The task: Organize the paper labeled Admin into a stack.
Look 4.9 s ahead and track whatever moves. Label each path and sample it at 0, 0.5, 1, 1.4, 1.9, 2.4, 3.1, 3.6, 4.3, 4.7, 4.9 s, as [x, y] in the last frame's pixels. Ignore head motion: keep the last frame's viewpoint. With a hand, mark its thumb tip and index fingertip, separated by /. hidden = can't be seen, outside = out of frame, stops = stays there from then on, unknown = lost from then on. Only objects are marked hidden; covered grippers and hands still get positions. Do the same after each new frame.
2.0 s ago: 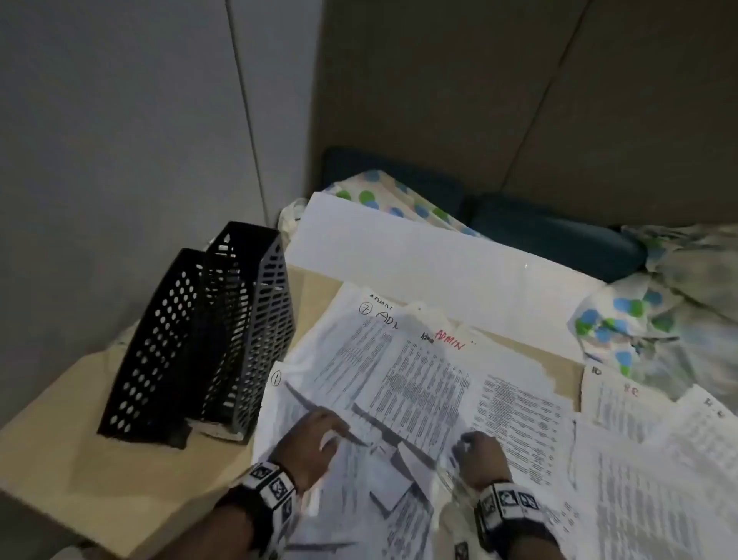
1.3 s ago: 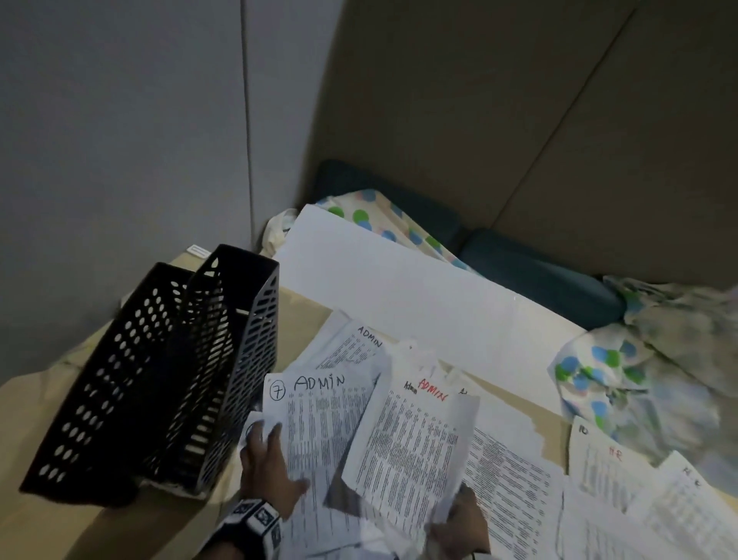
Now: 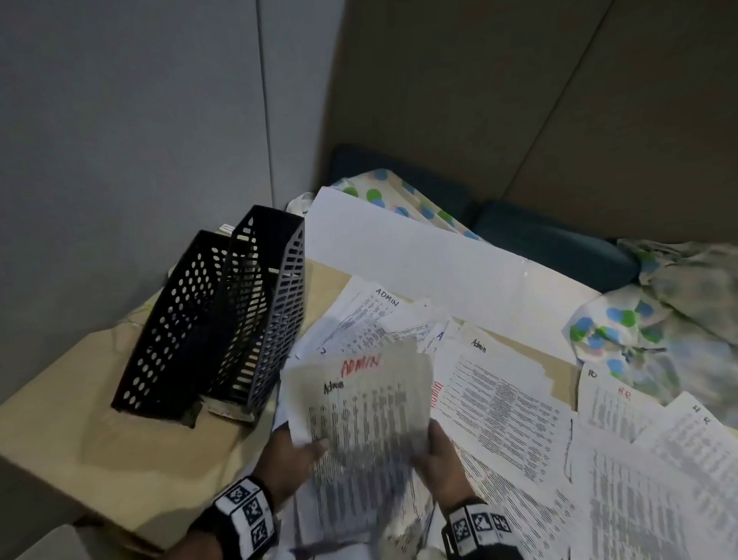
stack of Admin papers: [360, 445] [366, 447] [343, 475] [347, 471] [342, 473] [344, 499] [357, 483] [350, 496] stops
sheet with red ADMIN and black Admin labels: [363, 445] [366, 447] [345, 475] [347, 471] [342, 473] hidden hidden hidden hidden hidden hidden
sheet with red Admin label: [502, 421] [502, 421] [502, 421] [492, 442] [474, 456] [348, 480] [356, 483] [349, 496] stops
left hand: [332, 440]/[323, 419] [347, 410]/[336, 401] [304, 419]/[303, 399] [300, 422]/[302, 402] [302, 422]/[304, 401] [318, 437]/[319, 422] [334, 445]/[335, 425] [335, 408]/[335, 404] [326, 398]/[338, 388] [325, 406]/[328, 399] [330, 415]/[326, 406]
right hand: [403, 443]/[406, 424] [412, 390]/[414, 385] [440, 475]/[454, 410] [437, 475]/[438, 464] [417, 447]/[412, 439] [336, 445]/[335, 407] [395, 393]/[415, 360] [392, 400]/[396, 393] [421, 431]/[423, 423] [421, 424]/[415, 420] [416, 413]/[410, 412]

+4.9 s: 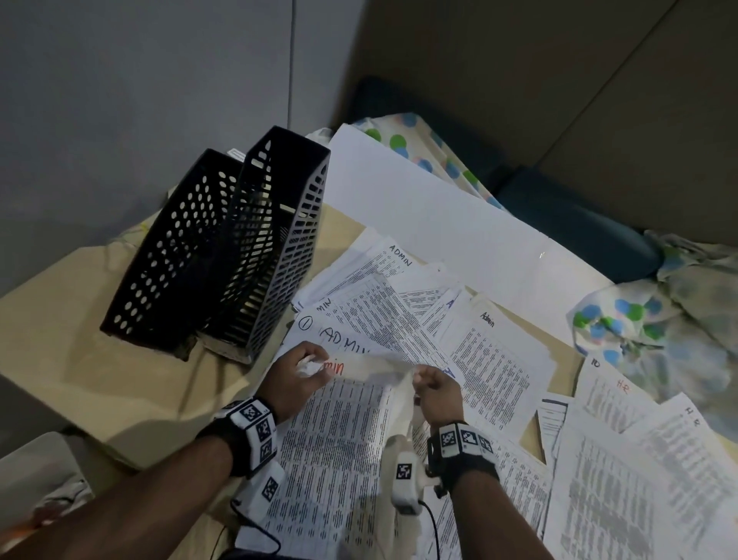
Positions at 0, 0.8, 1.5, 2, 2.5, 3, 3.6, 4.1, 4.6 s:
stack of Admin papers: [337, 453] [351, 426] [336, 459] [305, 463] [313, 457] [313, 433] [303, 427] [293, 434] [322, 435]
sheet with red Admin label: [337, 453] [351, 426] [335, 459] [304, 464] [311, 458] [311, 433] hidden hidden hidden
sheets with black circled 1 ADMIN label: [329, 338] [329, 338] [329, 338] [329, 338] [388, 381] [475, 327] [368, 405] [279, 400] [297, 373]
left hand: [331, 370]/[327, 360] [336, 372]/[330, 341] [327, 399]/[324, 397] [279, 397]/[271, 375] [286, 392]/[289, 387] [281, 369]/[283, 363] [295, 365]/[305, 360] [279, 368]/[289, 376] [303, 379]/[304, 373]
right hand: [416, 379]/[411, 376] [406, 365]/[427, 340] [410, 356]/[394, 368] [361, 382]/[377, 387] [443, 369]/[449, 380] [561, 290]/[558, 303] [385, 333]/[383, 335] [352, 336]/[357, 348] [373, 321]/[368, 315]

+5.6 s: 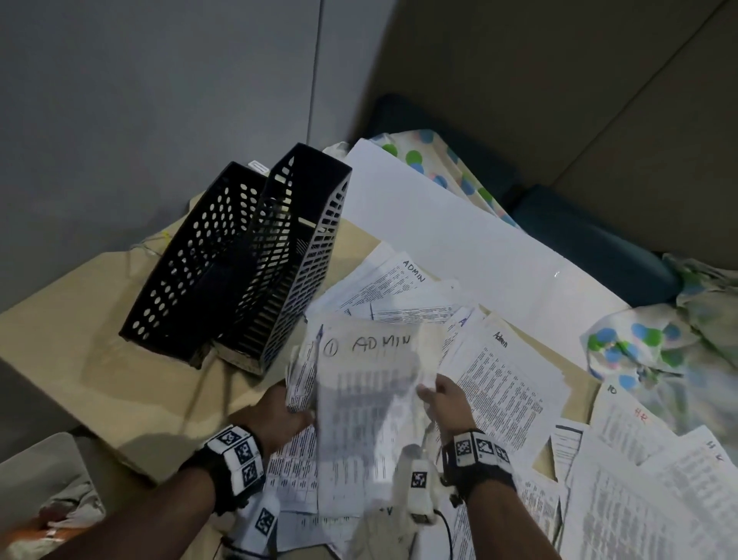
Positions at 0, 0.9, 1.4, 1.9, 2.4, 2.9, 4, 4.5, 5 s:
stack of Admin papers: [363, 427] [351, 463] [350, 466] [345, 464] [341, 462] [342, 446] [347, 444] stops
sheets with black circled 1 ADMIN label: [369, 416] [351, 463] [350, 466] [345, 464] [341, 462] [345, 446] stops
sheets with red Admin' label: hidden [365, 348] [365, 348] [365, 348] [381, 325] [431, 386] [390, 362] [393, 360] [387, 366]
left hand: [319, 413]/[307, 397] [343, 388]/[347, 377] [340, 395]/[335, 379] [319, 391]/[311, 381] [308, 395]/[296, 388] [306, 385]/[286, 377] [304, 407]/[312, 414] [301, 409]/[305, 415] [300, 418]/[298, 427]
right hand: [421, 389]/[424, 394] [394, 375]/[401, 344] [404, 373]/[397, 373] [407, 379]/[415, 362] [452, 342]/[448, 345] [452, 453]/[468, 441] [430, 382]/[443, 332] [438, 376]/[451, 350] [431, 363]/[434, 352]

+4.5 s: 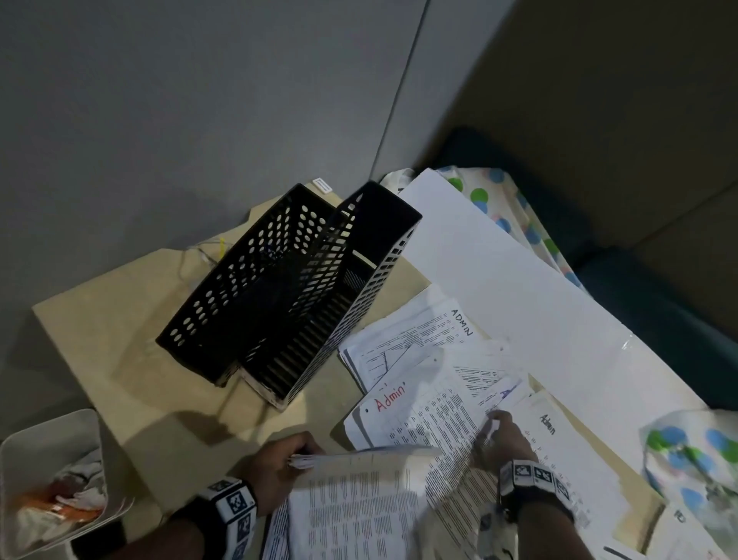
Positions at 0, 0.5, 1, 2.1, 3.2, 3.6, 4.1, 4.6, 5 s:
stack of Admin papers: [355, 508] [358, 513] [352, 492] [374, 516] [359, 534] [350, 546] [356, 538] [371, 533] [376, 532]
sheets with black circled 1 ADMIN label: [355, 508] [358, 513] [352, 492] hidden hidden hidden hidden hidden hidden
sheets with red Admin' label: [424, 425] [418, 436] [481, 389] [393, 523] outside outside [362, 559] [379, 556] [385, 555]
left hand: [316, 458]/[318, 468] [313, 471]/[309, 479] [318, 430]/[323, 415] [380, 476]/[369, 396] [337, 469]/[347, 423] [345, 445]/[367, 425] [347, 449]/[362, 435] [380, 429]/[372, 422] [368, 437]/[375, 393]
right hand: [469, 449]/[489, 421] [465, 435]/[471, 424] [545, 383]/[540, 381] [436, 477]/[435, 477] [428, 462]/[450, 414] [418, 462]/[414, 435] [441, 475]/[425, 459] [439, 449]/[449, 434] [448, 447]/[456, 434]

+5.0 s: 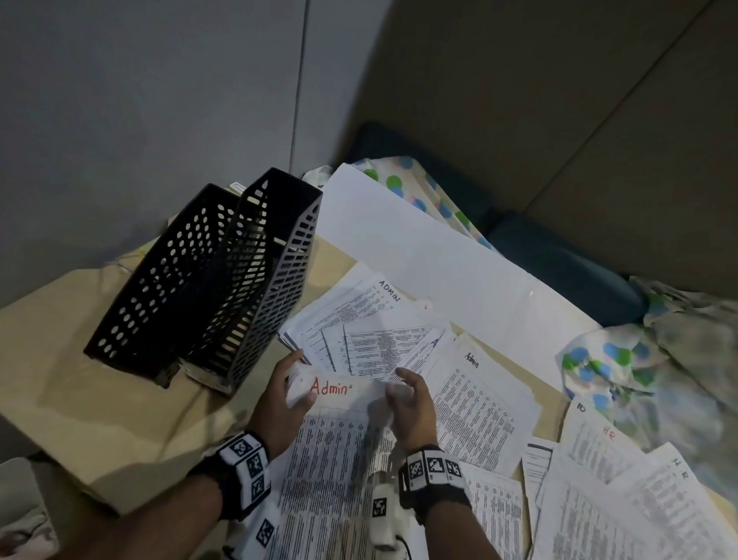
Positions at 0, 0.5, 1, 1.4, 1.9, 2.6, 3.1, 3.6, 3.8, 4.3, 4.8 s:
stack of Admin papers: [332, 471] [318, 471] [294, 470] [292, 457] [292, 479] [281, 486] [279, 485] [279, 487] [275, 483] [329, 448] [307, 481]
sheets with red Admin' label: [332, 471] [318, 471] [294, 470] [292, 457] [292, 479] [281, 486] [279, 485] [279, 487] [275, 483] hidden hidden
sheet with red ADMIN label: [494, 510] [494, 510] [455, 550] [444, 499] [444, 496] [419, 477] [410, 482] [411, 500] [400, 501] [324, 447] [303, 473]
sheet with large red ADMIN label: hidden hidden [376, 511] [410, 395] [430, 396] [445, 424] stops
left hand: [313, 394]/[311, 354] [298, 407]/[289, 403] [266, 403]/[261, 388] [254, 402]/[245, 388] [256, 415]/[251, 399] [247, 422]/[242, 404] [246, 422]/[241, 404] [245, 423]/[229, 424] [248, 419]/[232, 431] [284, 393]/[298, 393] [297, 395]/[293, 373]
right hand: [386, 389]/[390, 377] [448, 399]/[454, 387] [445, 471]/[440, 457] [497, 418]/[492, 417] [397, 450]/[394, 395] [372, 446]/[364, 431] [373, 446]/[352, 413] [377, 430]/[359, 409] [401, 418]/[383, 407] [395, 361]/[403, 354] [344, 422]/[378, 387]

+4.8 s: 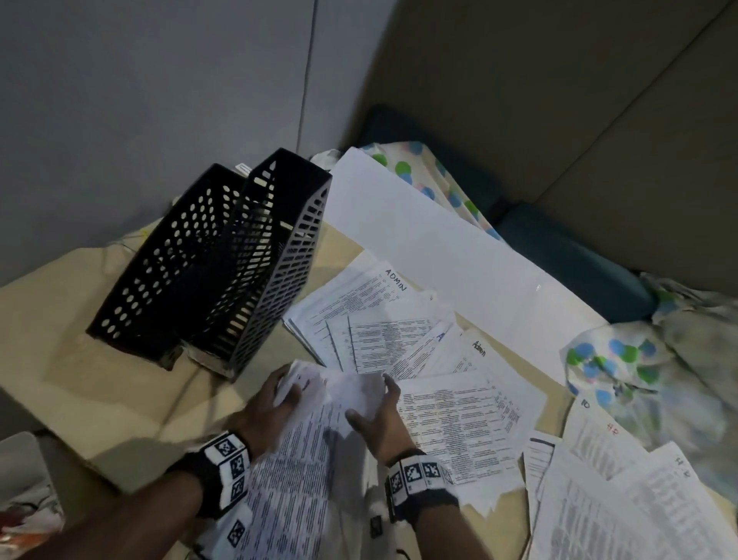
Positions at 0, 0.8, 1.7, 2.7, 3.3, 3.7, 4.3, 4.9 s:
stack of Admin papers: [309, 468] [313, 471] [313, 473] [286, 470] [297, 451] [308, 467] [312, 469] [319, 461]
sheet with red ADMIN label: [309, 468] [313, 471] [313, 473] [286, 470] hidden hidden hidden hidden
sheet with large red ADMIN label: [450, 427] [450, 427] [450, 427] [404, 474] [305, 476] [295, 510] [299, 484] [321, 440]
left hand: [301, 382]/[297, 360] [323, 413]/[310, 353] [294, 403]/[292, 386] [267, 401]/[253, 399] [267, 400]/[269, 394] [254, 376]/[267, 375] [288, 402]/[302, 376] [312, 396]/[317, 352]
right hand: [347, 410]/[382, 377] [384, 406]/[376, 384] [380, 384]/[375, 377] [395, 415]/[391, 405] [383, 361]/[382, 371] [372, 390]/[373, 381] [371, 395]/[360, 367] [349, 387]/[375, 355]

